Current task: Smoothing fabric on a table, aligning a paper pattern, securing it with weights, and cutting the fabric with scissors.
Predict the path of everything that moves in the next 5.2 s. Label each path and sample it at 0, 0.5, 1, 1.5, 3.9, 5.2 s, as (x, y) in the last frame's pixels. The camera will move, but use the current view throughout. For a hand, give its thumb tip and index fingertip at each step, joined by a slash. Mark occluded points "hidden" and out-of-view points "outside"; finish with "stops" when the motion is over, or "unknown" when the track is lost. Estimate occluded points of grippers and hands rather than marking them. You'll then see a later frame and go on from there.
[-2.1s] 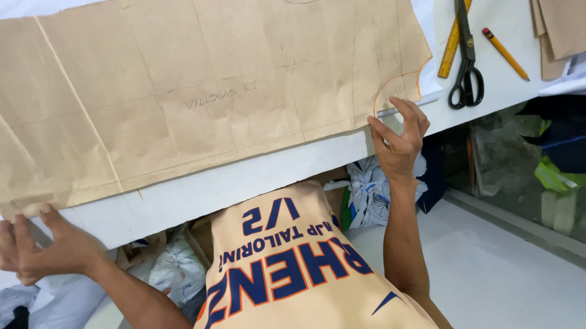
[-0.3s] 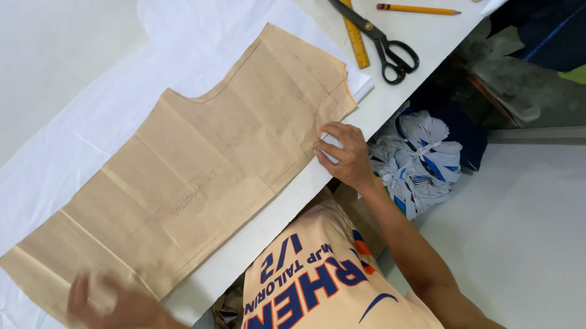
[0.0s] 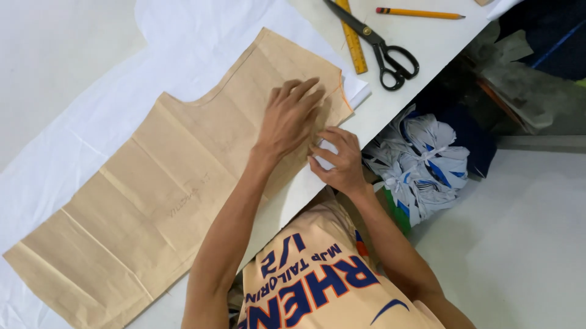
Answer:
brown paper pattern: (186, 181) (189, 177) (188, 186) (187, 189) (187, 188) (197, 176)
left hand: (314, 109)/(324, 94) (324, 94)/(334, 77) (173, 189)/(165, 184) (126, 300)/(119, 299) outside (117, 326)/outside

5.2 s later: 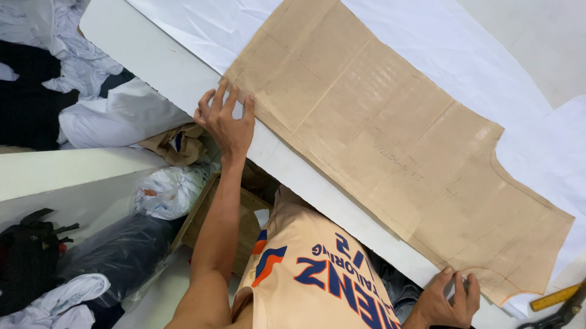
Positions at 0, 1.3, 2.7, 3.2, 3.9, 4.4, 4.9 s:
brown paper pattern: (398, 151) (403, 148) (375, 142) stops
dark metal ring weight: hidden hidden hidden outside outside (305, 73) (309, 75)
left hand: (249, 97)/(240, 90) (250, 96)/(242, 87) (248, 96)/(245, 89) (239, 109)/(240, 101) (238, 103)/(229, 93) stops
right hand: (453, 269)/(460, 273) (457, 263)/(462, 269) outside outside (578, 130)/outside (307, 91)/(301, 88) (348, 143)/(346, 134)

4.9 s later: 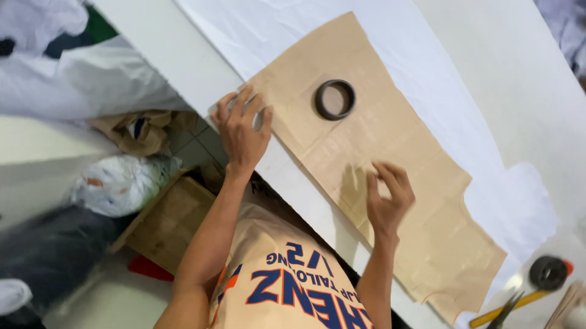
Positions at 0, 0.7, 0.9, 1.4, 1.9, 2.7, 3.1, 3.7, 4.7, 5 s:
black ball bearing weight: (548, 272) (548, 272) (548, 272) (548, 272) (548, 272) (548, 272) (543, 268) (582, 276) (432, 218) (432, 217)
left hand: (268, 108)/(261, 99) (437, 256)/(448, 257) (447, 299)/(451, 298) (433, 301)/(443, 295) (439, 298)/(446, 295) (444, 293)/(449, 290) (438, 289)/(440, 285) (435, 289)/(439, 286) (436, 289)/(426, 281) (431, 290)/(440, 289)
right hand: (371, 170)/(374, 162) (427, 322)/(427, 320) (432, 307)/(428, 311) (441, 312)/(439, 316) (438, 302)/(443, 306) (547, 266)/(567, 285) (535, 252)/(564, 273) (563, 264)/outside (430, 235)/(464, 214) (471, 291)/(481, 291)

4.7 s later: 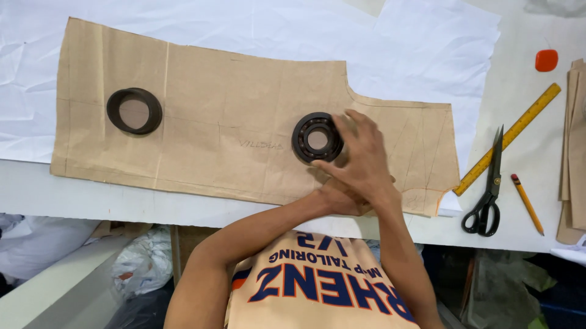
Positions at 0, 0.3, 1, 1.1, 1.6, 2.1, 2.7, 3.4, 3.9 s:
black tailor's scissors: (493, 187) (493, 187) (493, 187) (493, 187) (495, 182) (528, 175) stops
yellow ruler: (507, 139) (507, 139) (507, 139) (507, 139) (507, 139) (507, 139) (490, 153) (416, 197) (388, 152)
left hand: (377, 198)/(370, 194) (379, 200)/(387, 193) (390, 206)/(403, 196) (392, 205)/(403, 195) (392, 198)/(407, 195) (364, 181)/(379, 174) (371, 188)/(383, 185) (392, 192)/(410, 183) (376, 167)/(382, 139)
right hand: (313, 163)/(333, 115) (405, 180)/(413, 174) (428, 225)/(429, 221) (436, 226)/(438, 223) (490, 202)/(505, 200) (489, 181)/(495, 185) (476, 183)/(488, 184) (387, 240)/(396, 236) (436, 185)/(445, 177)

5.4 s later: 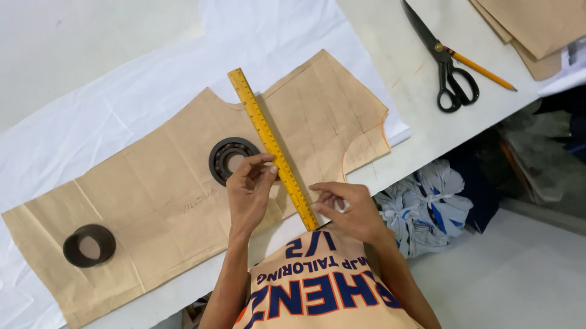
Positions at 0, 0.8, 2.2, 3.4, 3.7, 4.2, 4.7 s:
yellow ruler: (274, 151) (306, 160) (291, 146) (314, 158) (313, 160) (316, 163) (326, 161)
left hand: (274, 167)/(273, 157) (292, 172)/(300, 161) (288, 167)/(282, 147) (302, 173)/(313, 167) (301, 176)/(313, 169) (305, 179)/(316, 174) (324, 185)/(328, 171)
right hand: (314, 205)/(311, 186) (386, 171)/(384, 171) (382, 156)/(384, 154) (383, 150)/(388, 146) (383, 150)/(387, 146) (385, 150)/(389, 146) (342, 193)/(348, 164)

